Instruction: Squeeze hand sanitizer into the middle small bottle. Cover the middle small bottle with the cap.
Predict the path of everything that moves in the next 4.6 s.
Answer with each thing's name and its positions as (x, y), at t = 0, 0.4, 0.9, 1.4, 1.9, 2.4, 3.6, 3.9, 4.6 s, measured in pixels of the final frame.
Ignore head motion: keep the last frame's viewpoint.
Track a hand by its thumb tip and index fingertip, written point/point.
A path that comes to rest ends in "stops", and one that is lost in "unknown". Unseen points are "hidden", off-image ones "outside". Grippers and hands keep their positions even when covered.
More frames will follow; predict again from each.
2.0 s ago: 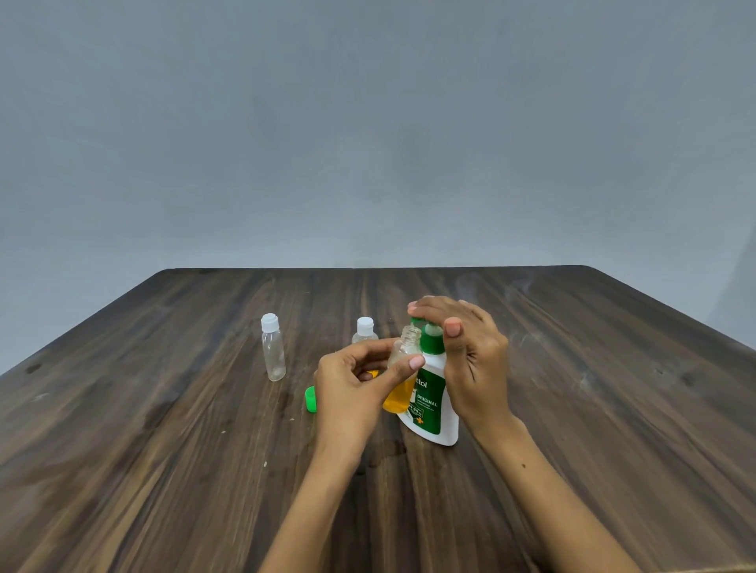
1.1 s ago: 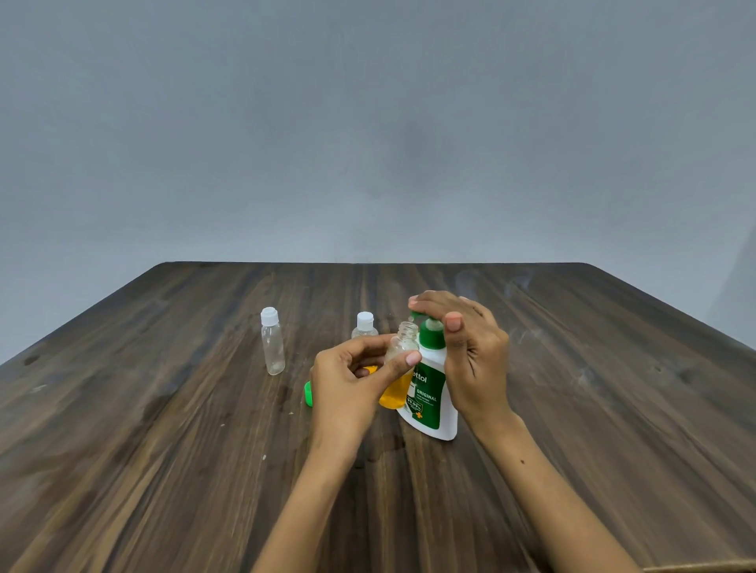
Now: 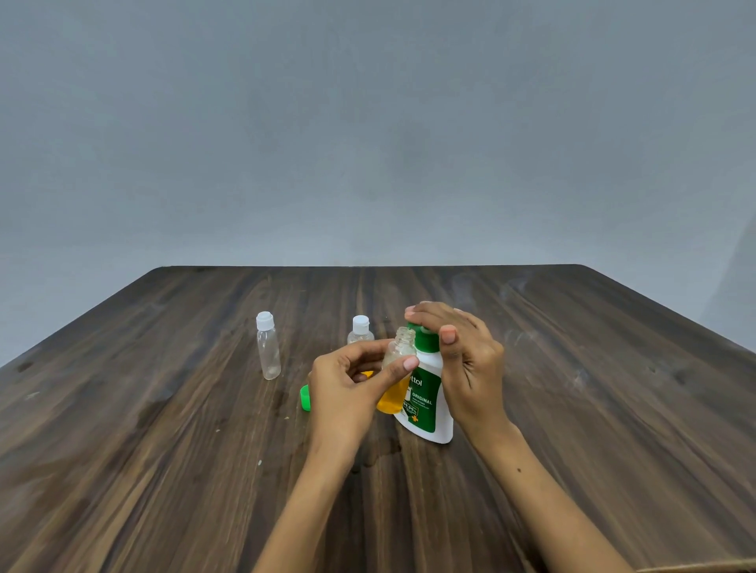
small clear bottle with amber liquid: (397, 372) (392, 370) (395, 369) (396, 368) (393, 369) (393, 371) (241, 436) (255, 439) (272, 445)
green bottle cap: (306, 398) (306, 398) (306, 398) (306, 398) (306, 398) (306, 398) (306, 399) (316, 409) (266, 398)
left hand: (418, 359)/(404, 339) (416, 356)/(400, 337) (417, 356)/(403, 337) (417, 355)/(404, 336) (420, 354)/(399, 338) (413, 357)/(399, 340) (252, 422)/(237, 398) (266, 429)/(251, 400) (286, 446)/(272, 414)
right hand: (455, 316)/(414, 312) (456, 311)/(412, 306) (455, 312)/(412, 310) (455, 309)/(413, 301) (453, 311)/(412, 306) (454, 312)/(412, 310) (303, 400)/(288, 374) (314, 411)/(300, 396) (270, 406)/(273, 380)

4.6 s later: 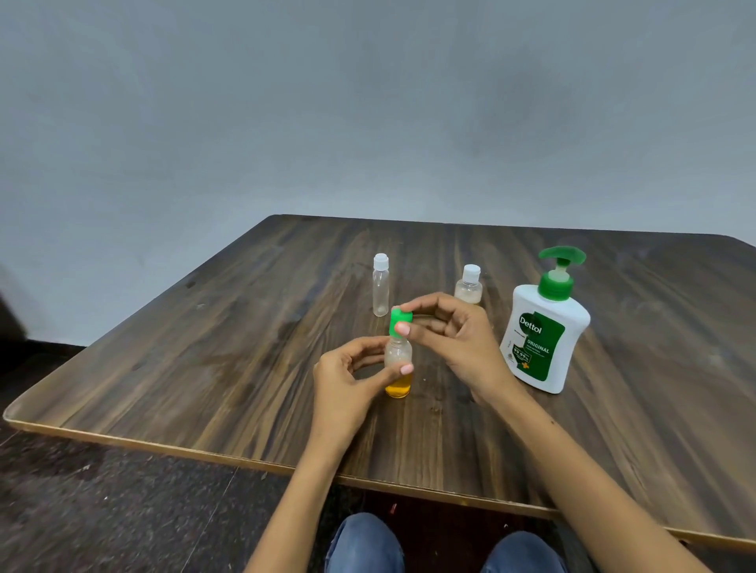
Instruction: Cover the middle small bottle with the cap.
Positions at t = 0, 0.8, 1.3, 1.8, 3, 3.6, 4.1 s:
green bottle cap: (400, 321) (398, 332) (402, 333) (399, 330) (399, 337) stops
right hand: (401, 329)/(403, 308) (401, 339)/(398, 319) (394, 343)/(396, 319) (399, 344)/(384, 306) (402, 340)/(385, 319) stops

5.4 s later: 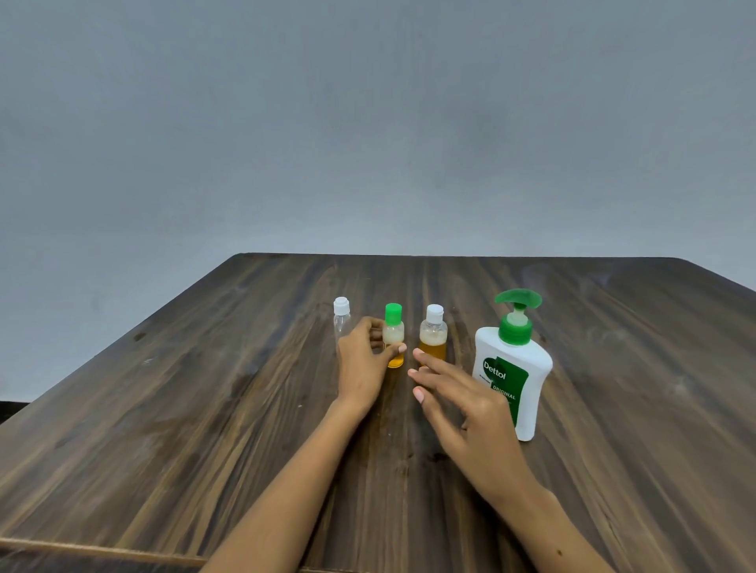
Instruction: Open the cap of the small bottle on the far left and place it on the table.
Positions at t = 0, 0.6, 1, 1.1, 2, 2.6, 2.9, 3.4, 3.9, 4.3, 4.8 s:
small clear plastic bottle: (341, 327) (341, 327) (343, 335) (344, 336) (395, 426) stops
white bottle cap: (341, 305) (341, 305) (342, 306) (343, 307) (398, 389) stops
left hand: (402, 344)/(387, 326) (352, 330)/(308, 301) (360, 334)/(334, 315) (358, 335)/(338, 321) (406, 429)/(395, 404) (401, 427)/(396, 402) stops
right hand: (420, 392)/(409, 368) (414, 397)/(404, 378) (408, 411)/(395, 398) (407, 410)/(396, 401) (411, 388)/(403, 358) (387, 394)/(381, 375) (395, 393)/(377, 361) (402, 386)/(384, 365) (376, 396)/(382, 374) (389, 398)/(372, 378) (377, 397)/(381, 369)

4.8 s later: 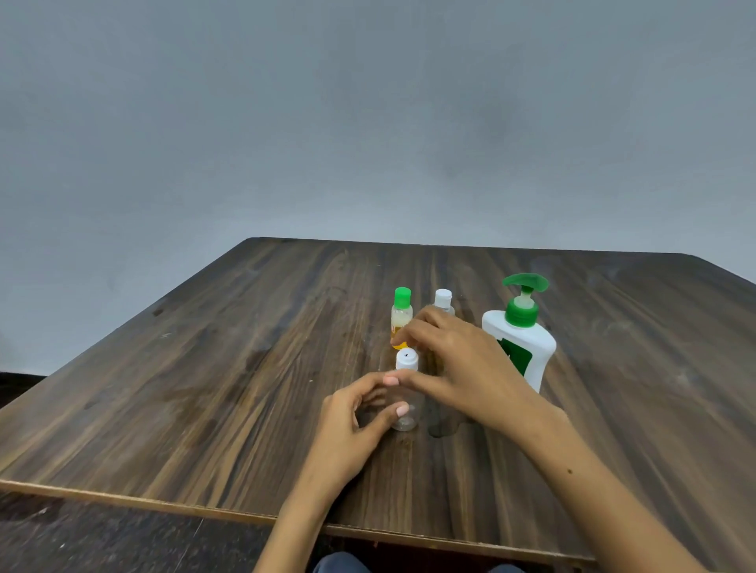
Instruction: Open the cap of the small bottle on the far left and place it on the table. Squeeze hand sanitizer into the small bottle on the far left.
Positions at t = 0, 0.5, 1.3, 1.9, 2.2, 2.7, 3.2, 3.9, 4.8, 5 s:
small clear plastic bottle: (405, 399) (406, 398) (408, 396) (434, 356) (467, 341) (480, 340) (481, 329) stops
white bottle cap: (406, 359) (416, 341) (477, 431) stops
left hand: (403, 403)/(406, 377) (404, 404)/(406, 376) (409, 407)/(406, 380) (442, 363)/(434, 336) (472, 347)/(469, 324) (490, 347)/(480, 323) (491, 332)/(486, 307) (484, 326)/(484, 305) (487, 327)/(491, 308) (485, 326)/(489, 310)
right hand: (387, 371)/(391, 345) (412, 352)/(410, 333) (465, 456)/(480, 424) (541, 321)/(538, 305) (521, 293)/(514, 258) (535, 287)/(508, 262) (544, 285)/(510, 266) (543, 285)/(508, 274) (551, 280)/(510, 272) (552, 281)/(507, 277)

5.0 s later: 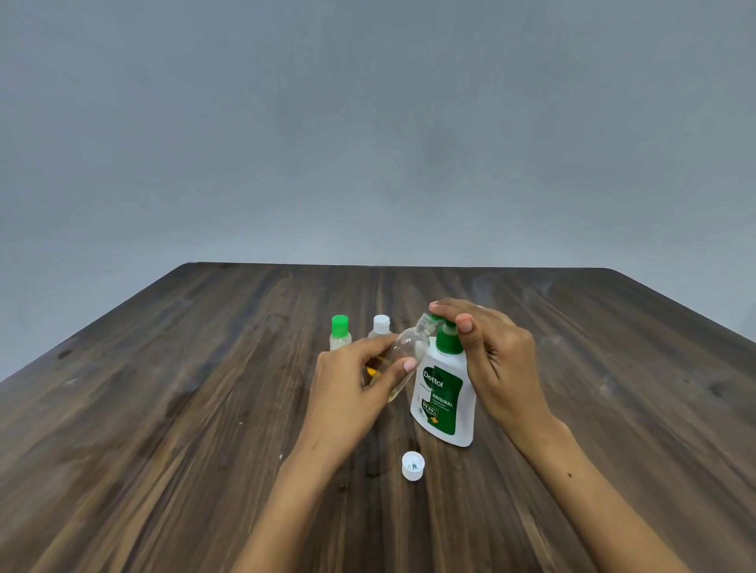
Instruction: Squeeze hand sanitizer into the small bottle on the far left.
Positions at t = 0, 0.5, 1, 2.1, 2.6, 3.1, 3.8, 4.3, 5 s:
right hand: (470, 310)/(434, 304) (472, 307)/(436, 299) (468, 314)/(437, 302) (450, 322)/(437, 302) (451, 317)/(434, 295) (448, 319)/(433, 303) (464, 314)/(432, 302) stops

